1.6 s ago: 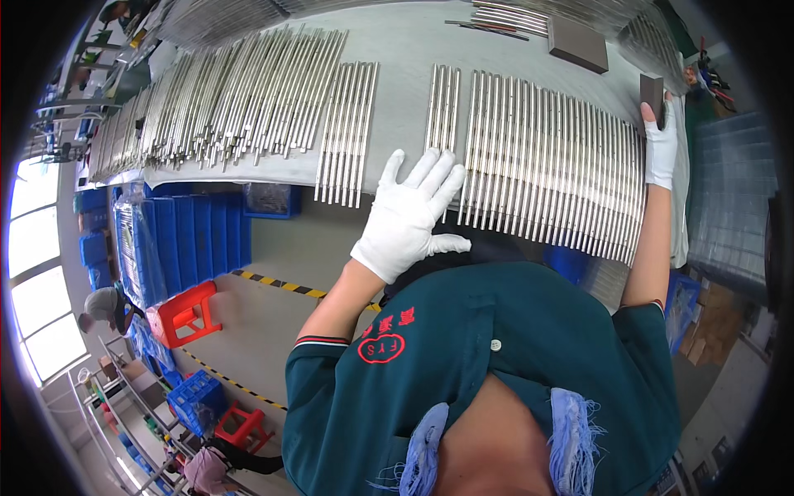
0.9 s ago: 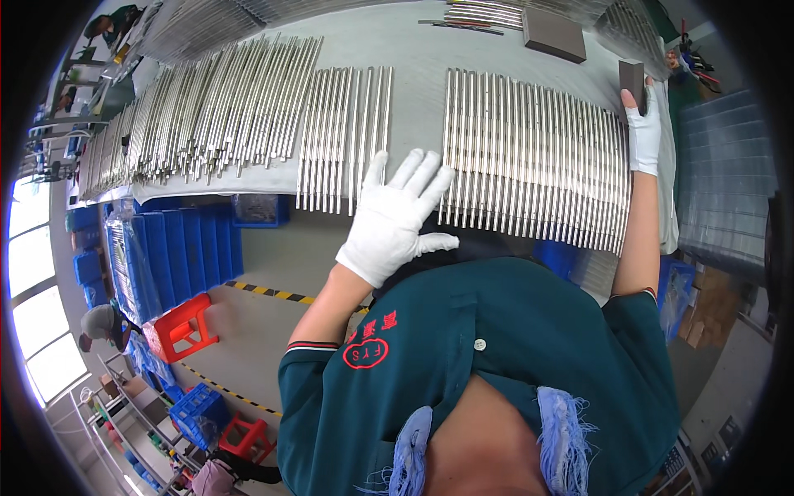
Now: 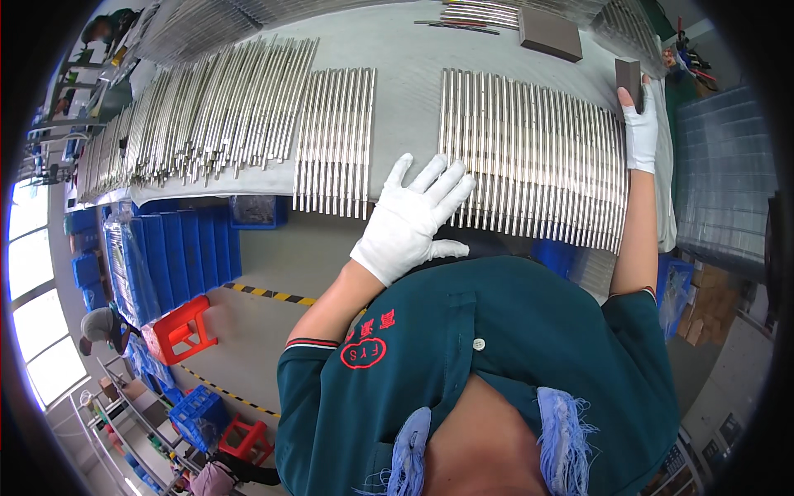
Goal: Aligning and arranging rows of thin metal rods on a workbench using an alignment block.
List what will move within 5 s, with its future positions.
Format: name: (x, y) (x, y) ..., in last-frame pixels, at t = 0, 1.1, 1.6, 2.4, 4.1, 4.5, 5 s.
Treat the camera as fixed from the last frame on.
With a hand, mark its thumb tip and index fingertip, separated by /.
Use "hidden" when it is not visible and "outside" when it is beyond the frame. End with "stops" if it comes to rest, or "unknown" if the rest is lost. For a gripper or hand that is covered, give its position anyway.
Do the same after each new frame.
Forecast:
small bunch of metal rods: (450, 146) (435, 143) (385, 142) (385, 142) hidden hidden hidden
small bunch of metal rods: hidden (483, 148) (482, 150) (460, 146) (410, 141) (410, 141) hidden
small bunch of metal rods: hidden hidden hidden (519, 156) (484, 150) (495, 151) (507, 153)
left hand: (462, 253)/(468, 176) (442, 251)/(441, 171) (486, 256)/(509, 181) (461, 252)/(475, 175) (469, 254)/(494, 187) (485, 257)/(513, 188) (502, 259)/(538, 194)
right hand: (620, 87)/(641, 75) (621, 87)/(644, 75) (619, 86)/(643, 76) (619, 86)/(643, 76) (634, 89)/(656, 82) stops

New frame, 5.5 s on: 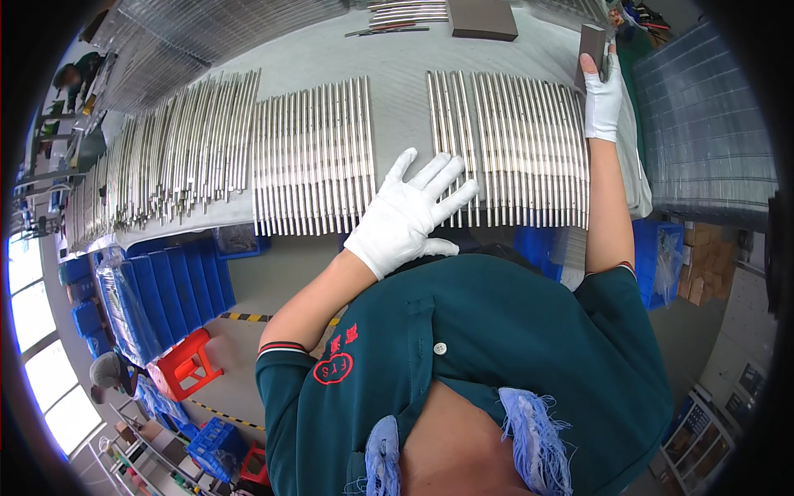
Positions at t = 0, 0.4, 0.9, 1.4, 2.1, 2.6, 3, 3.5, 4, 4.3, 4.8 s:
dark brown block: (593, 52) (592, 52) (526, 94) (505, 90) (475, 99) (469, 99) (514, 39) (591, 59) (606, 62) (605, 62) (494, 90)
left hand: (454, 254)/(475, 180) (421, 242)/(416, 166) (463, 230)/(454, 151) (456, 222)/(452, 155) (456, 210)/(453, 162) (453, 206)/(453, 163) (456, 211)/(453, 164) (466, 255)/(481, 169) unknown
right hand: (581, 54)/(607, 45) (579, 55)/(607, 43) (529, 126)/(535, 71) (514, 127)/(502, 80) (494, 130)/(456, 106) (493, 133)/(460, 103) (526, 87)/(521, 38) (576, 79)/(602, 53) (588, 78)/(616, 64) (586, 78)/(616, 64) (508, 127)/(498, 78)

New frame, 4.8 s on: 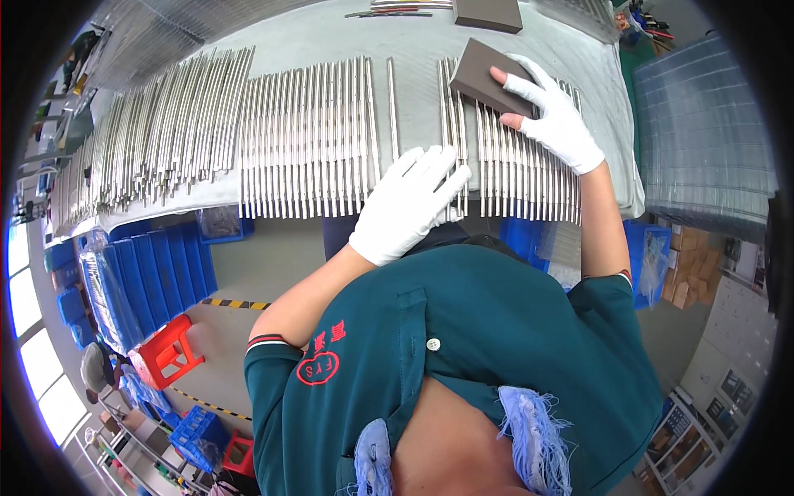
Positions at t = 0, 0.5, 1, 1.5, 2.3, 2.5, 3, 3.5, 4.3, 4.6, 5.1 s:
dark brown block: (493, 79) (473, 93) (464, 92) (552, 81) (607, 122) (607, 122) (607, 122) (607, 122) (548, 80) (543, 89) (501, 92)
left hand: (438, 199)/(461, 168) (447, 213)/(461, 171) (440, 202)/(460, 170) (433, 230)/(431, 170) (353, 214)/(327, 160) (354, 214)/(327, 160) (354, 210)/(325, 156) (366, 205)/(344, 147) (458, 212)/(463, 145) (446, 197)/(442, 137) (480, 198)/(468, 137)
right hand: (504, 118)/(497, 68) (493, 129)/(457, 96) (494, 125)/(460, 95) (554, 109)/(560, 62) outside outside outside (323, 455)/outside (539, 107)/(560, 65) (542, 118)/(548, 74) (511, 123)/(489, 87)

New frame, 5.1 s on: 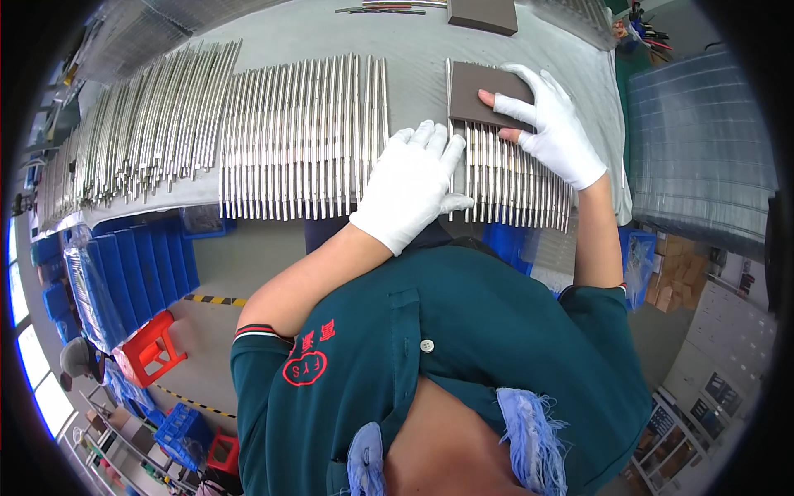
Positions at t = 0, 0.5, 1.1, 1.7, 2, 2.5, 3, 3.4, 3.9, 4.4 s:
dark brown block: (491, 95) (449, 92) (598, 50) (592, 48) (598, 50) (601, 53) (533, 101) (523, 103) (565, 82) (599, 74)
small bunch of metal rods: (483, 143) (483, 143) (472, 139) (412, 135) (394, 133) (399, 128) (388, 130) (388, 130) (388, 130) hidden
left hand: (464, 202)/(455, 140) (464, 201)/(458, 142) (464, 237)/(485, 159) (435, 233)/(445, 158) (420, 241)/(433, 167) (428, 225)/(428, 153) (485, 218)/(488, 145) (488, 220)/(488, 147) (485, 218)/(488, 145) (453, 231)/(475, 164)
right hand: (500, 126)/(479, 90) (477, 123)/(448, 89) (581, 65)/(611, 56) (576, 62)/(607, 51) (581, 62)/(613, 54) (582, 65)/(610, 54) (532, 135)/(528, 94) (526, 136)/(506, 106) (562, 122)/(573, 81) (586, 92)/(613, 78)

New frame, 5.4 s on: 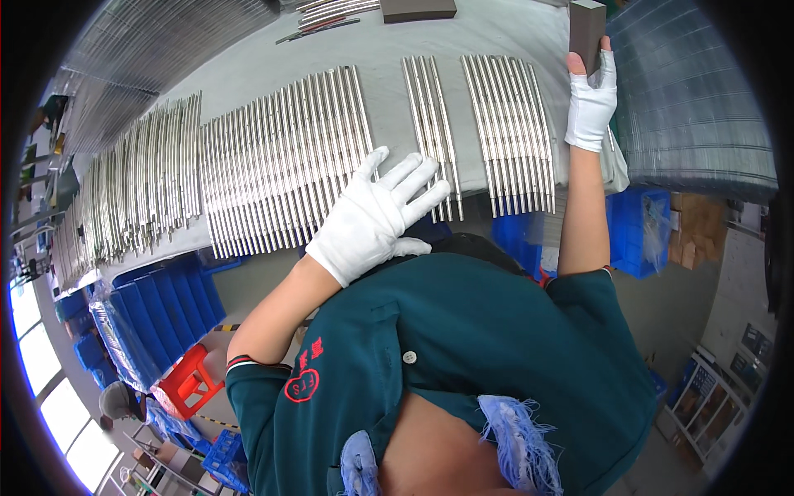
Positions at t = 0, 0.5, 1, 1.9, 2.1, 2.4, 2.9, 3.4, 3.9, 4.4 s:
small bunch of metal rods: (434, 136) (449, 132) (395, 122) (382, 133) hidden hidden hidden hidden hidden hidden
small bunch of metal rods: (493, 133) (493, 133) (493, 133) (493, 133) (494, 135) (483, 133) (464, 134) (473, 134) (418, 135) (420, 135)
left hand: (427, 252)/(446, 182) (457, 242)/(482, 174) (438, 228)/(437, 158) (455, 231)/(460, 147) (478, 245)/(510, 167) (468, 248)/(505, 181) (450, 250)/(480, 177) (467, 248)/(498, 177) (461, 251)/(491, 183) (459, 231)/(465, 160)

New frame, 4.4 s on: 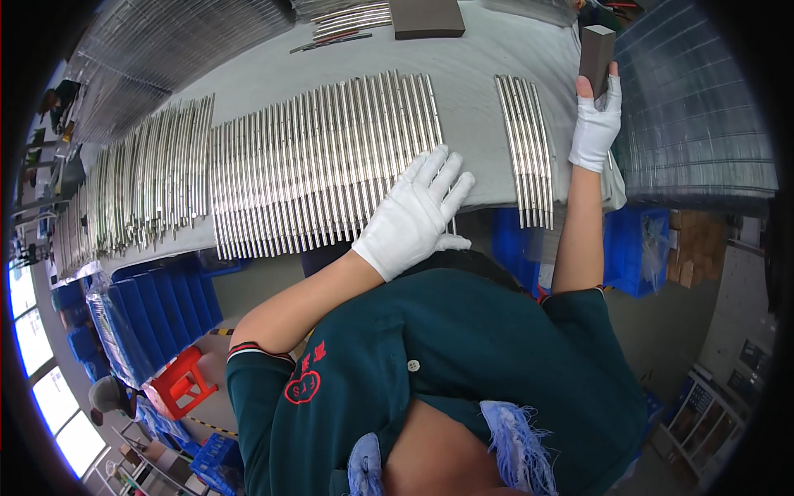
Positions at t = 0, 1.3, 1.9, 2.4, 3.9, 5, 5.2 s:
dark brown block: (597, 60) (593, 57) (584, 57) (498, 38) (490, 38) (436, 34) (414, 35)
small bunch of metal rods: (528, 149) (528, 149) (506, 148) (467, 151) (505, 159) (468, 149) (454, 149)
left hand: (460, 246)/(469, 177) (462, 236)/(474, 173) (490, 263)/(526, 205) (476, 266)/(512, 210) (495, 264)/(529, 222) (467, 261)/(503, 220) (447, 264)/(479, 218)
right hand: (579, 74)/(611, 63) (571, 75)/(606, 61) (569, 78)/(604, 64) (538, 48)/(496, 36) (527, 42)/(479, 44) (473, 30)/(427, 47) (448, 28)/(405, 44)

